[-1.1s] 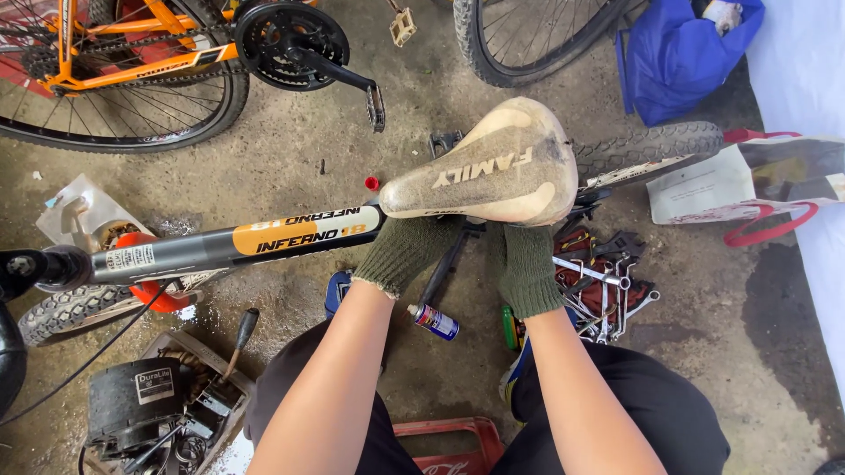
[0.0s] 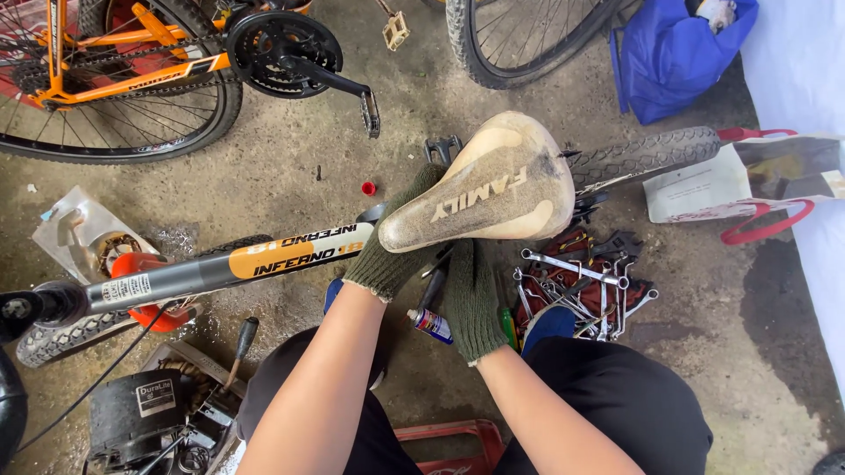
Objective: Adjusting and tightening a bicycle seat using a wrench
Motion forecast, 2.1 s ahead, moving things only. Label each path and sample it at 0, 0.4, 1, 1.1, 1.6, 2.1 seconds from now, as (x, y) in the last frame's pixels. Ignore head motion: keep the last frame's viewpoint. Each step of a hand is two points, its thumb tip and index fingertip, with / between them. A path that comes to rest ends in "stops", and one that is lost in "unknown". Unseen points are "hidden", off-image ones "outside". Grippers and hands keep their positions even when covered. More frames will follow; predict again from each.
left hand: (387, 293)/(379, 241) (384, 300)/(374, 242) (384, 314)/(370, 245) (386, 314)/(372, 243) (443, 283)/(424, 178) (472, 282)/(445, 157)
right hand: (455, 254)/(459, 230) (451, 255)/(451, 237) (460, 266)/(454, 247) (474, 270)/(472, 248) (478, 245)/(461, 255) (477, 247)/(460, 247)

